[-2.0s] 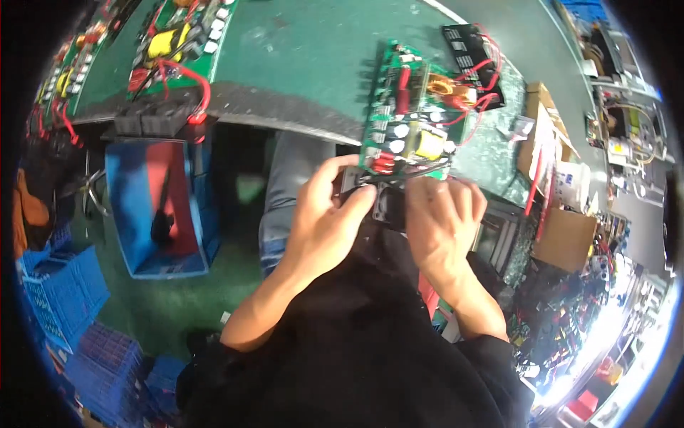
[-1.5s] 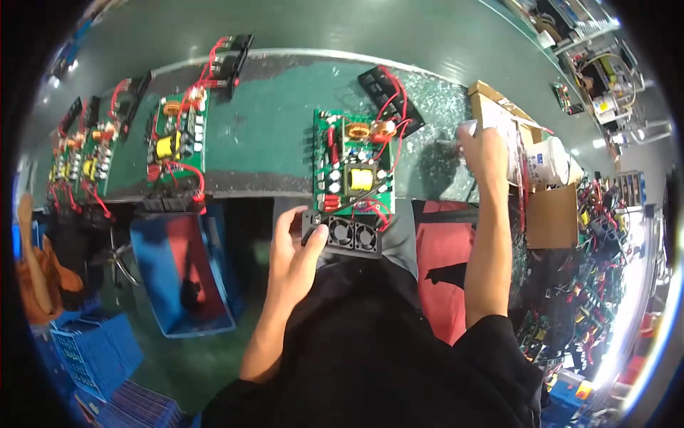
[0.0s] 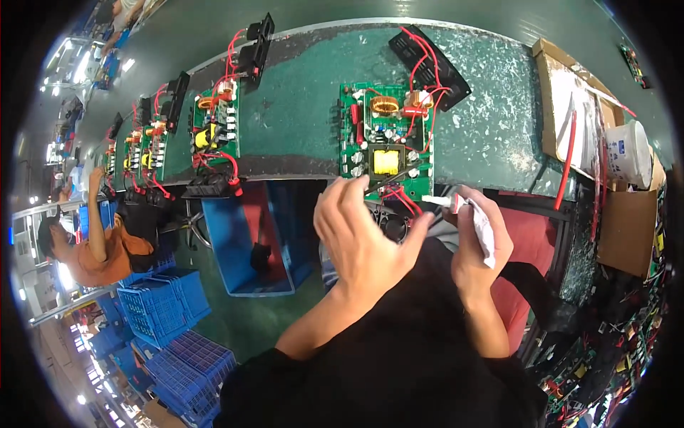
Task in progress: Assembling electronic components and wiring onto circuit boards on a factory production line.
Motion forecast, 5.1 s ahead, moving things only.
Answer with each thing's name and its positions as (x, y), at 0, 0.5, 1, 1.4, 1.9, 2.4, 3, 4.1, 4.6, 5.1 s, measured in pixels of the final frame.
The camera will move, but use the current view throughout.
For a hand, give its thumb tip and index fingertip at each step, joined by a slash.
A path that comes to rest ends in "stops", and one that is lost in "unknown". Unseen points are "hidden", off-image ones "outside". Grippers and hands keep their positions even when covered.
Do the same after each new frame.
green circuit board with fan panel and red wires: (387, 142) (385, 141) (385, 141) (385, 141) (383, 142) (383, 143) (382, 144) (272, 146) (214, 138) (176, 114)
crumpled white glue tube: (477, 223) (486, 211) (461, 217) (422, 221) (412, 226) (413, 226) (534, 187) (529, 121) stops
green circuit board with yellow transformer: (215, 128) (215, 128) (215, 128) (215, 128) (215, 128) (215, 128) (215, 128) (215, 128) (172, 123) (153, 102)
left hand: (415, 215)/(365, 178) (398, 204)/(381, 183) (380, 203)/(368, 176) (380, 211)/(367, 174) (378, 209)/(370, 177) (377, 210)/(370, 177) (375, 204)/(359, 177) (273, 207)/(286, 190) (211, 177)/(218, 175) (173, 161)/(171, 157)
right hand: (465, 206)/(465, 189) (475, 193)/(476, 177) (455, 202)/(458, 185) (426, 199)/(431, 184) (418, 202)/(424, 183) (419, 200)/(425, 183) (517, 163)/(532, 158) (318, 144)/(327, 130) (242, 140)/(245, 140) (177, 118)/(186, 119)

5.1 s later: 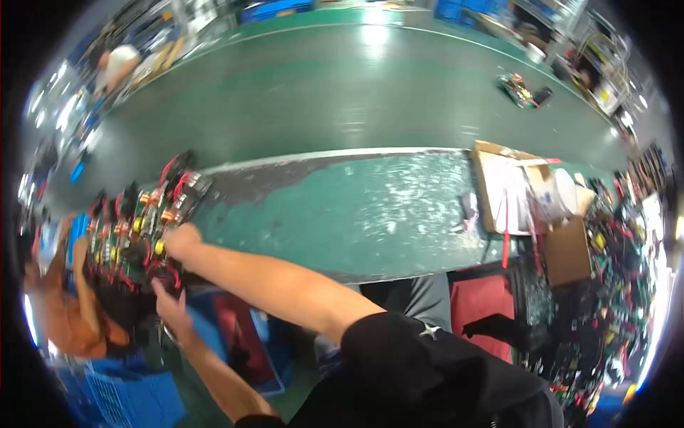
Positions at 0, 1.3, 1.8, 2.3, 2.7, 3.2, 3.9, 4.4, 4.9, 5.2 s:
green circuit board with fan panel and red wires: (166, 238) (159, 263) stops
green circuit board with black panels and red wires: (517, 91) (483, 88) (439, 99) (359, 126) (288, 148) (294, 165) (333, 293) (333, 273) (346, 244) (351, 237)
green circuit board with yellow transformer: (143, 221) hidden hidden hidden (137, 246) stops
left hand: (164, 282)/(159, 277) (342, 290)/(332, 284) (356, 274)/(343, 264) (403, 359)/(402, 354) (337, 337)/(333, 332) (353, 313)/(349, 308) (300, 255)/(297, 250) (337, 200)/(315, 186) (347, 243)/(344, 215) (405, 290)/(399, 269)
right hand: (167, 242)/(174, 243) (510, 103)/(509, 94) unknown

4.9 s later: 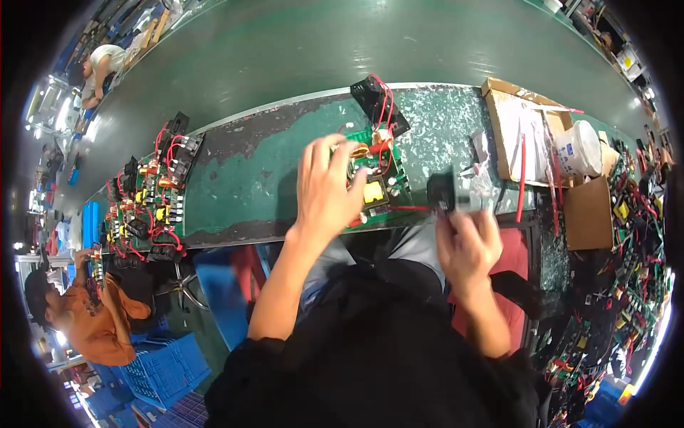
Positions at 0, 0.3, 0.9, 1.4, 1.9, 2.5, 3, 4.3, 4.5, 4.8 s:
left hand: (369, 179)/(367, 146) (430, 239)/(427, 214) (376, 223)/(372, 192) (337, 217)/(333, 210) (342, 224)/(335, 214) (341, 222)/(339, 218) (339, 225)/(338, 222) (342, 203)/(340, 203) (344, 196)/(339, 200) (342, 194)/(334, 195)
right hand: (447, 214)/(454, 212) (442, 290)/(441, 288) (460, 234)/(443, 230) (466, 208)/(462, 206) (418, 228)/(417, 214) (432, 192)/(427, 191) (421, 195)/(423, 193) (428, 171)/(422, 175) stops

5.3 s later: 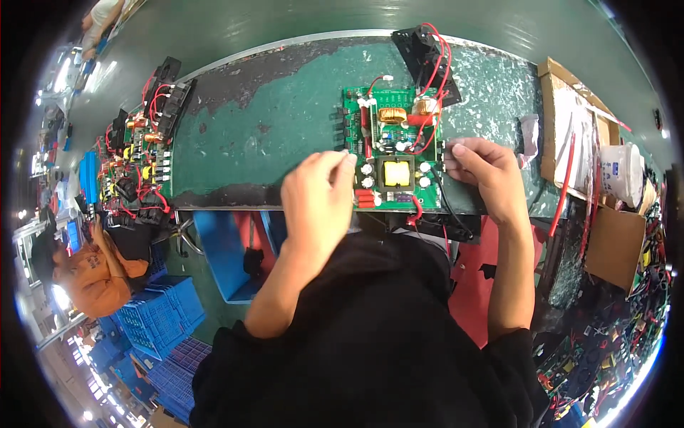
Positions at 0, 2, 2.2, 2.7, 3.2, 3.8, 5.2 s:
red-handled brush with white tip: (565, 179) (565, 179) (565, 179) (565, 179) (565, 179) (600, 180) (528, 201)
left hand: (351, 158)/(346, 157) (351, 172)/(347, 157) (352, 180)/(349, 166) (354, 172)/(347, 170) (351, 155)/(340, 152) (347, 154)/(335, 149) (417, 134)/(402, 109)
right hand: (462, 144)/(452, 146) (442, 175)/(444, 147) (445, 172)/(446, 146) (451, 151)/(445, 140) (490, 187)/(489, 178) (598, 205)/(604, 203) (547, 216)/(544, 211)

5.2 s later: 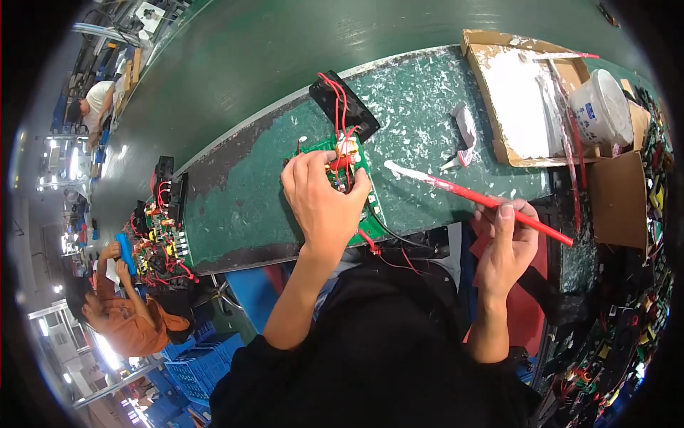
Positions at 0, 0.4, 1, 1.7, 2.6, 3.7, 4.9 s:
red-handled brush with white tip: (479, 199) (477, 199) (458, 203) (455, 204) (457, 210) (464, 224) (583, 183)
left hand: (358, 172)/(334, 157) (373, 201)/(333, 153) (355, 202)/(324, 163) (299, 225)/(289, 211) stops
right hand: (512, 206)/(510, 201) (507, 207)/(509, 202) (488, 208)/(487, 203) (491, 207)/(491, 206) (491, 212)/(491, 208) (498, 224)/(500, 221) (590, 175)/(598, 171)

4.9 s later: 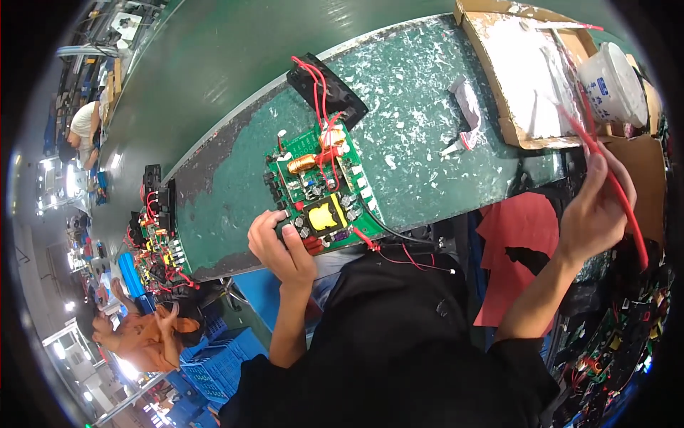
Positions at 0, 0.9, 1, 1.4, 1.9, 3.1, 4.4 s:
green circuit board with black panels and red wires: (321, 193) (334, 187) stops
red-handled brush with white tip: (604, 171) (323, 239) (314, 238) (298, 251) (281, 258) (248, 234) (265, 178)
left hand: (291, 225)/(283, 212) (331, 240)/(298, 227) (332, 236)/(298, 223) (331, 249)/(298, 235) (333, 248)/(305, 235) (328, 250)/(307, 235) (336, 248)/(311, 237)
right hand: (607, 159)/(615, 154) (313, 261)/(335, 228) (294, 264)/(320, 226) (279, 266)/(288, 239) (267, 267)/(258, 246) (228, 243)/(206, 219) (227, 167)/(230, 139)

